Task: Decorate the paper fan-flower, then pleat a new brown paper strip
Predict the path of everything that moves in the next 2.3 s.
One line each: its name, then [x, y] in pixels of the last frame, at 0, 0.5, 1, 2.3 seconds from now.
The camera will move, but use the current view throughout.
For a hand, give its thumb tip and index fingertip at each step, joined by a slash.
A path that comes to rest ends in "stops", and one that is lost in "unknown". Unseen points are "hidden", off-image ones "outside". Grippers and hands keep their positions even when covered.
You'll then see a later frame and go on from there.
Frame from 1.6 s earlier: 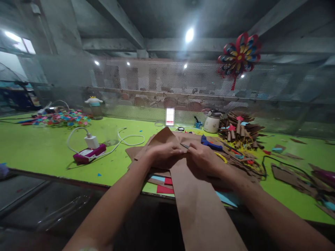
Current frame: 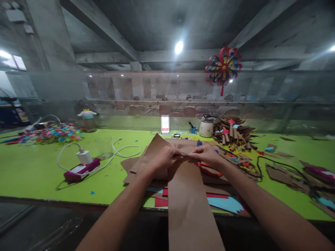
right hand: [190, 156]/[188, 158] [191, 154]/[192, 158] [189, 158]/[188, 162] [188, 158]/[194, 164]

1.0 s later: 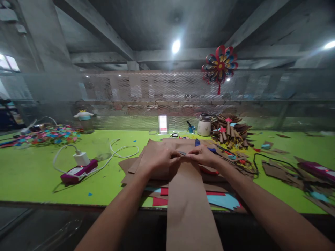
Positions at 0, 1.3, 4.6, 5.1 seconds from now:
long brown paper strip: [189, 203] [186, 205] [190, 219] [192, 218]
right hand: [186, 157]/[186, 161] [186, 157]/[191, 163] [190, 167]/[187, 168] [192, 169]/[191, 170]

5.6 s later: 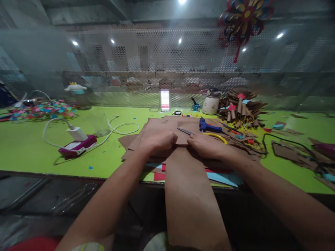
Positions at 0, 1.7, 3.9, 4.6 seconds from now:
long brown paper strip: [191, 193] [193, 182] [198, 170] [200, 171]
left hand: [171, 144]/[170, 146] [184, 140]/[186, 142] unknown
right hand: [191, 146]/[192, 147] [186, 141]/[183, 141] [196, 126]/[197, 130] [200, 141]/[188, 135]

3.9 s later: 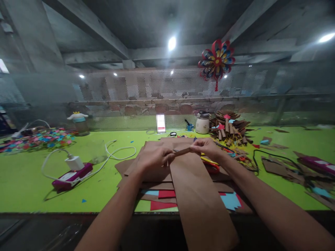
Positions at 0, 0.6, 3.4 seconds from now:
long brown paper strip: [197, 195] [197, 195] [182, 211]
right hand: [191, 148]/[192, 152] [193, 164]/[183, 159] [186, 166]/[186, 169]

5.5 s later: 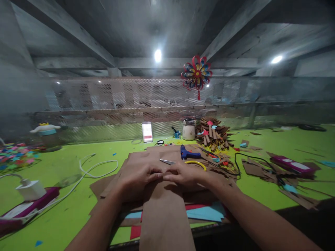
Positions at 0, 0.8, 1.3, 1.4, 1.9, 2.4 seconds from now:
long brown paper strip: [164, 215] [170, 217] [173, 218] [174, 218] [177, 219] [176, 222]
right hand: [166, 178]/[168, 180] [168, 174]/[175, 180] [169, 179]/[172, 183] [169, 178]/[174, 183] stops

